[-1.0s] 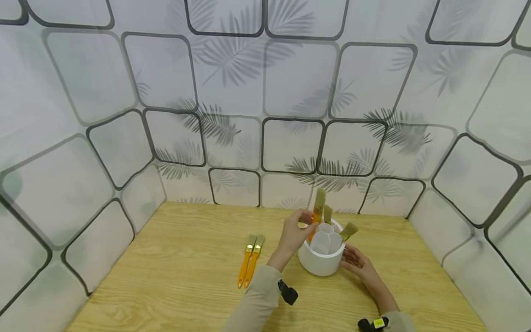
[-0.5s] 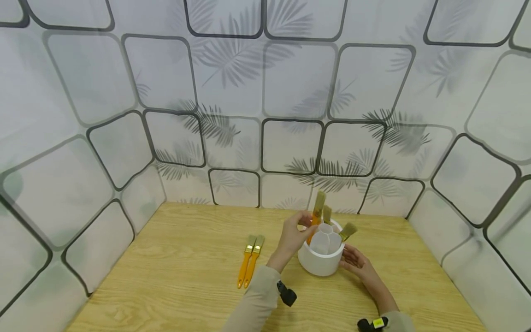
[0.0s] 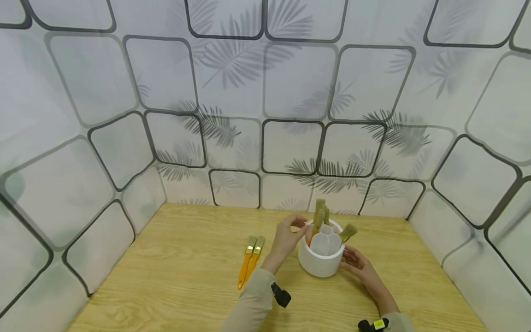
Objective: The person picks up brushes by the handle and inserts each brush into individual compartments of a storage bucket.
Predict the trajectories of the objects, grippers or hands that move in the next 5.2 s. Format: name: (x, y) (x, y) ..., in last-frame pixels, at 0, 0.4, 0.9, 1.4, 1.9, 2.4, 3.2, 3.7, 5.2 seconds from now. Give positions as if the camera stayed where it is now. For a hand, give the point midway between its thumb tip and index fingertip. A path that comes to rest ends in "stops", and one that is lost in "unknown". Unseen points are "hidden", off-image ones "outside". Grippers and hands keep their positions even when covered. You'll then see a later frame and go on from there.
left hand: (308, 223) (299, 224) (294, 226) (288, 229) (279, 230) (272, 230) (264, 233) (260, 234) (254, 237)

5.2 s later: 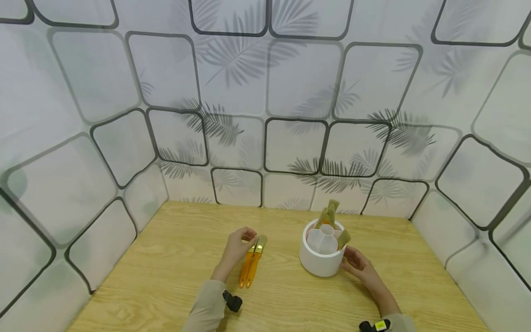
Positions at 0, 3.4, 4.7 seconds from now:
left hand: (256, 237) (249, 258) (246, 258)

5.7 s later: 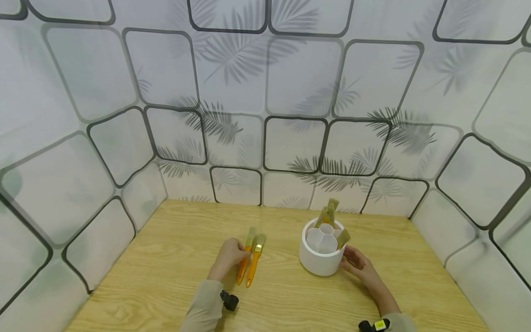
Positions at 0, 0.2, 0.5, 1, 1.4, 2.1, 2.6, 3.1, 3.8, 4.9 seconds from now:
orange-handled paintbrush: (246, 255) (246, 254) (247, 252) (248, 251) (250, 249) (253, 248) (255, 247) (259, 246) (264, 244) (270, 245)
left hand: (246, 255) (247, 254) (248, 252) (249, 251) (250, 250) (253, 248) (255, 248) (258, 247) (263, 245) (270, 244)

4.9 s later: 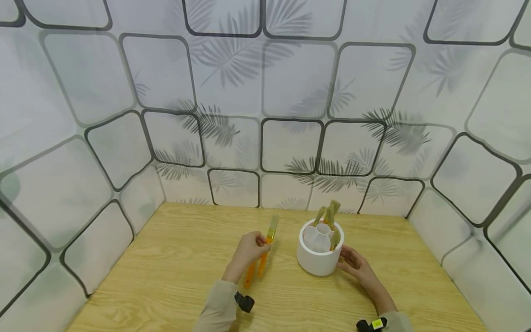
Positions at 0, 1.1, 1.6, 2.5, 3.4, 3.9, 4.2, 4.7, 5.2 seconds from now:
orange-handled paintbrush: (268, 245) (276, 245) (278, 243) (283, 237) (287, 232) (290, 229) (292, 227) (293, 225) (294, 223)
left hand: (268, 245) (276, 245) (279, 243) (283, 238) (288, 234) (290, 231) (291, 230) (293, 228) (295, 226)

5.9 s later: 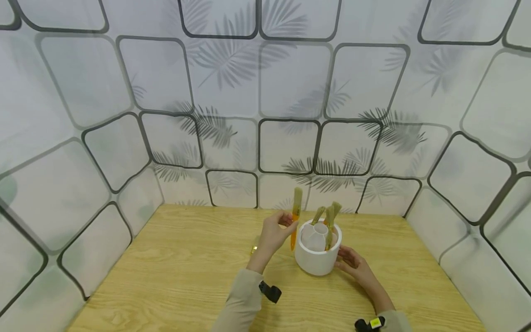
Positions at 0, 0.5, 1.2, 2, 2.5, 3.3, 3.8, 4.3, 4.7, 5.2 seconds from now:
orange-handled paintbrush: (295, 219) (298, 214) (300, 212) (302, 214) (303, 213) (306, 217) (306, 219) (304, 228) (299, 226) (299, 226)
left hand: (296, 221) (298, 217) (300, 216) (302, 217) (304, 217) (307, 219) (307, 222) (305, 223) (300, 224) (294, 225)

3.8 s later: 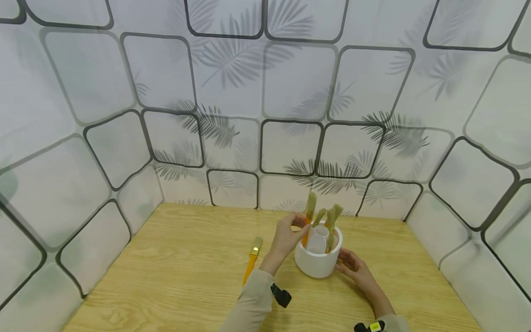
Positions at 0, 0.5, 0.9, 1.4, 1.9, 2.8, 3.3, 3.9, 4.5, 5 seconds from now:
left hand: (309, 223) (306, 225) (301, 225) (295, 227) (291, 228) (279, 233) (274, 235) (268, 235) (265, 237) (262, 239)

